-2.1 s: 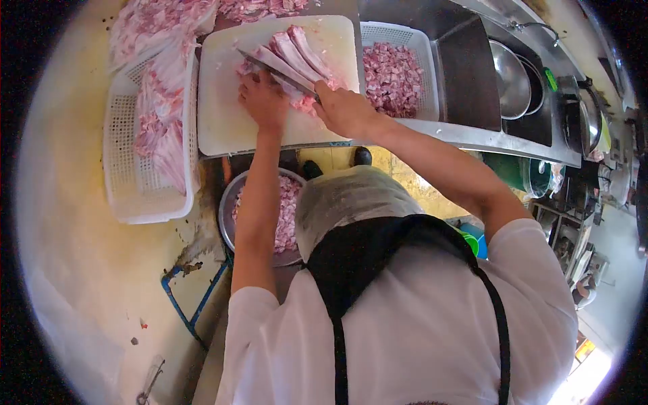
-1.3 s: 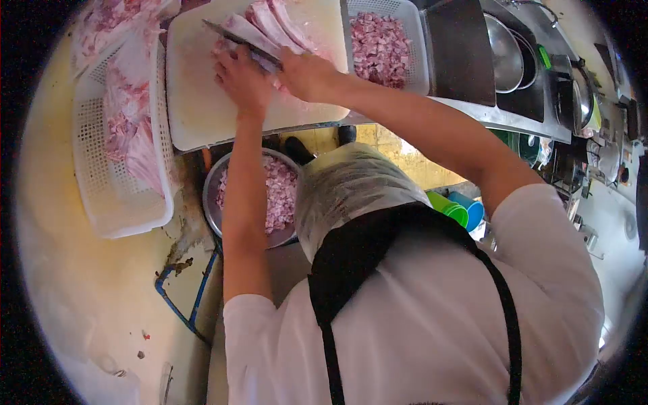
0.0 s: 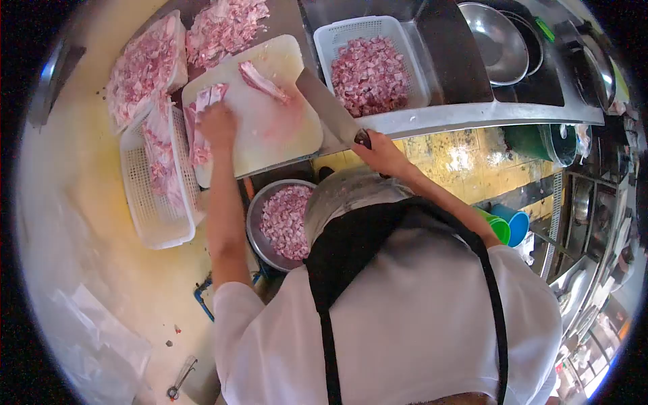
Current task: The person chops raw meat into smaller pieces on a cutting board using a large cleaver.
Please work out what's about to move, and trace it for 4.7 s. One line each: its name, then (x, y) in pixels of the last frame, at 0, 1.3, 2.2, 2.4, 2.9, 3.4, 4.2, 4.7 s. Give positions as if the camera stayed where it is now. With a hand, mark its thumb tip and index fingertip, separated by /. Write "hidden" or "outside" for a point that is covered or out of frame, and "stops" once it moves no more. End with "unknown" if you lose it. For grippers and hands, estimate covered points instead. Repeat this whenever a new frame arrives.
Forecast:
large cleaver: (329, 109) (282, 48) (273, 100) (286, 54) (291, 94) (274, 114) (274, 79) (290, 108)
raw pork rib strip: (263, 82) (275, 127) (279, 130) (280, 128) (281, 128) (274, 136) (285, 130) (287, 129)
raw pork rib strip: (218, 96) (214, 114) stops
raw pork rib strip: (204, 101) (190, 132) stops
left hand: (230, 108)/(224, 109) (260, 155)/(258, 146) (263, 158)/(262, 152) (262, 157)/(262, 152) (270, 144)/(270, 135) (269, 149)/(264, 140) (269, 147)/(263, 139) (278, 142)/(272, 130)
right hand: (354, 146)/(363, 141) (259, 91)/(271, 65) (300, 136)/(306, 129) (251, 104)/(258, 96) (318, 139)/(323, 133) (301, 148)/(305, 138) (302, 126)/(307, 120) (290, 130)/(294, 128)

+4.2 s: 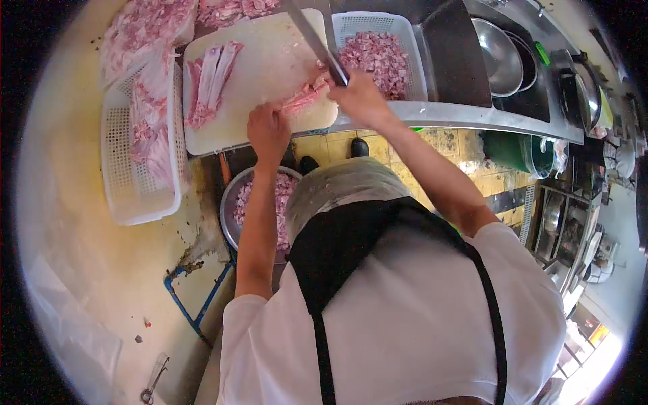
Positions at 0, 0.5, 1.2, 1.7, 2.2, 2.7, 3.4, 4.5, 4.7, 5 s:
large cleaver: (314, 40) (330, 70) (327, 63) (334, 67) (318, 70) (257, 65) (247, 84) (382, 15) (304, 73) outside
raw pork rib strip: (225, 72) (225, 72) (225, 72) (252, 64) (252, 82) (286, 110) (294, 129) (288, 91) (283, 95) (284, 96)
raw pork rib strip: (209, 77) (209, 77) (209, 77) (209, 77) (209, 77) (215, 90) (197, 89) (206, 84) stops
left hand: (282, 114)/(277, 105) (292, 110)/(288, 97) (203, 37)/(202, 34) (248, 87)/(240, 78) (239, 105)/(233, 88) (262, 120)/(267, 103) (275, 148)/(280, 131) (264, 118)/(267, 103) (262, 126)/(265, 112) (265, 122)/(264, 110)
right hand: (334, 93)/(337, 88) (325, 92)/(329, 91) (356, 111)/(358, 101) (358, 116)/(360, 107) (364, 91)/(360, 79) (305, 79)/(301, 70) (294, 100)/(290, 88) (322, 54)/(326, 47) (333, 116)/(335, 109) outside

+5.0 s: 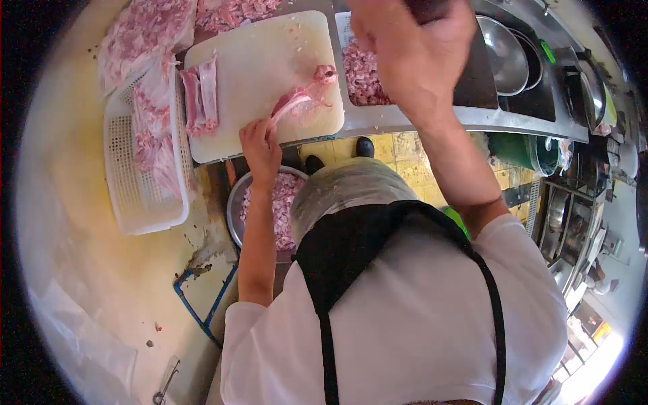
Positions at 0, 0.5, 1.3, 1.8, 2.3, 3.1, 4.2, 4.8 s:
large cleaver: (425, 8) (317, 69) (316, 60) (312, 87) (301, 84) (311, 78) (290, 95) (296, 58)
raw pork rib strip: (290, 105) (279, 105) (303, 104) (294, 105) (291, 114) (293, 110) (289, 114) (293, 116)
left hand: (271, 131)/(270, 119) (272, 123)/(268, 113) (284, 122)/(289, 106) (272, 127)/(272, 116) (272, 130)/(273, 120) (277, 133)/(280, 117) (279, 128)/(278, 121) (278, 130)/(274, 125)
right hand: (339, 11)/(352, 9) (344, 119)/(347, 113) (349, 125)/(353, 119) (339, 134)/(344, 129) (334, 134)/(335, 128) (341, 125)/(346, 117) (331, 127)/(340, 128) (319, 111)/(324, 98)

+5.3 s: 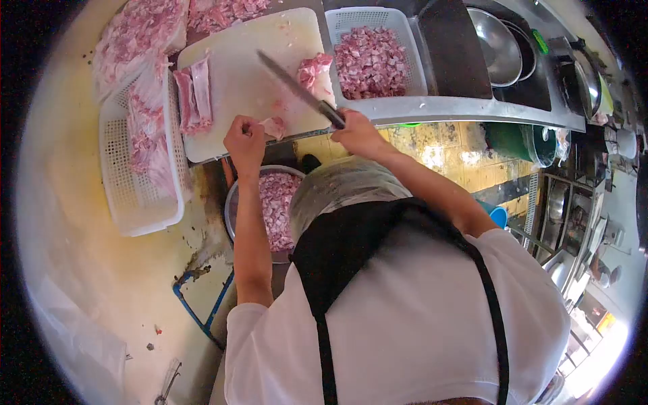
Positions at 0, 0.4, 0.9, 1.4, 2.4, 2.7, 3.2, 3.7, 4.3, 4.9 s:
large cleaver: (299, 89) (316, 71) (311, 45) (291, 82) (319, 28) (282, 95) (365, 39) (341, 73) (349, 61) (281, 72)
raw pork rib strip: (271, 128) (277, 97) (302, 96) (294, 100) (293, 101) (293, 101) hidden hidden hidden hidden
raw pork rib strip: (201, 92) (201, 92) (201, 92) (201, 92) (201, 92) (201, 92) (201, 92) (215, 74) (225, 76) (268, 96)
left hand: (256, 124)/(252, 123) (276, 106)/(267, 104) (285, 104)/(281, 96) (283, 108)/(280, 102) (263, 111)/(258, 107) (267, 117)/(260, 113) (280, 97)/(278, 94) (214, 93)/(205, 89) (225, 95)/(216, 89) (254, 109)/(250, 99)
right hand: (332, 133)/(337, 121) (336, 121)/(347, 112) (330, 94)/(340, 79) (328, 120)/(329, 116) (306, 75)/(313, 64) (316, 124)/(319, 123) (375, 88)/(384, 96) (367, 120)/(370, 113) (351, 107)/(356, 106) (320, 124)/(327, 119)

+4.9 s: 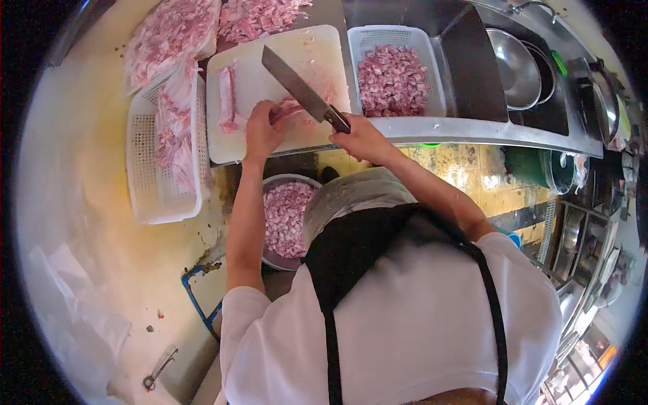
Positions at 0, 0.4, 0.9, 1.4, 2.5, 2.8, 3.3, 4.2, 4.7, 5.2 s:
large cleaver: (300, 88) (312, 93) (316, 97) (321, 93) (346, 47) (334, 88) (330, 98) (324, 91) (321, 88) (331, 43)
raw pork rib strip: (289, 108) (284, 109) (289, 126) (305, 116) (308, 120) (295, 126) (305, 119) (310, 121) (309, 119) (312, 114)
left hand: (275, 119)/(272, 110) (263, 120)/(261, 110) (235, 125)/(231, 116) (294, 139)/(297, 125) (288, 150)/(288, 141) (285, 148)/(282, 141) (290, 140)/(289, 129) (293, 143)/(293, 133) (290, 148)/(286, 138) (301, 138)/(291, 129)
right hand: (333, 139)/(341, 134) (339, 142)/(348, 136) (343, 148)/(351, 140) (347, 142)/(354, 133) (324, 83)/(333, 66) (360, 132)/(363, 124) (355, 141)/(359, 136) (362, 54)/(354, 36) (353, 128)/(356, 126) (331, 87)/(338, 80)

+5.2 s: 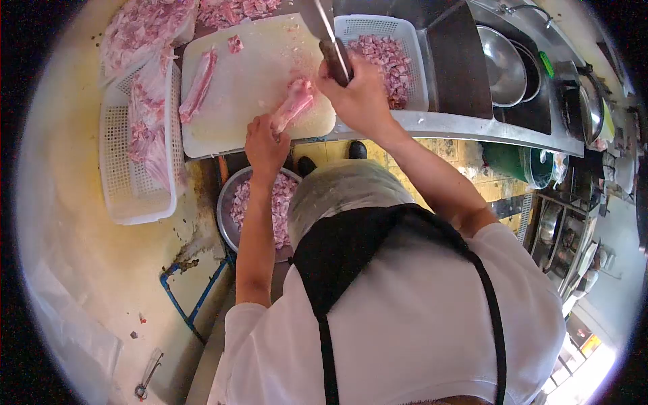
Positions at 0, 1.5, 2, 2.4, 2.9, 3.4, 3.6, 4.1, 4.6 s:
large cleaver: (324, 30) (362, 49) (346, 84) (333, 82) (309, 76) (294, 83) (289, 82) (352, 22) (324, 69)
raw pork rib strip: (293, 104) (275, 113) (275, 113) (287, 110) (286, 101) (292, 108) (290, 108) (286, 90) (293, 88)
left hand: (281, 131)/(271, 121) (251, 89)/(246, 74) (302, 21)/(299, 12) (287, 121)/(284, 104) (281, 116)/(276, 102) (275, 111)/(274, 101) (275, 119)/(275, 107) (281, 108)/(277, 97) (291, 99)/(293, 84)
right hand: (320, 79)/(327, 71) (366, 103)/(374, 98) (361, 137)/(367, 128) (360, 131)/(363, 124) (337, 121)/(343, 115) (325, 118)/(329, 111) (326, 121)/(329, 114) (306, 40)/(321, 28) (342, 124)/(348, 119)

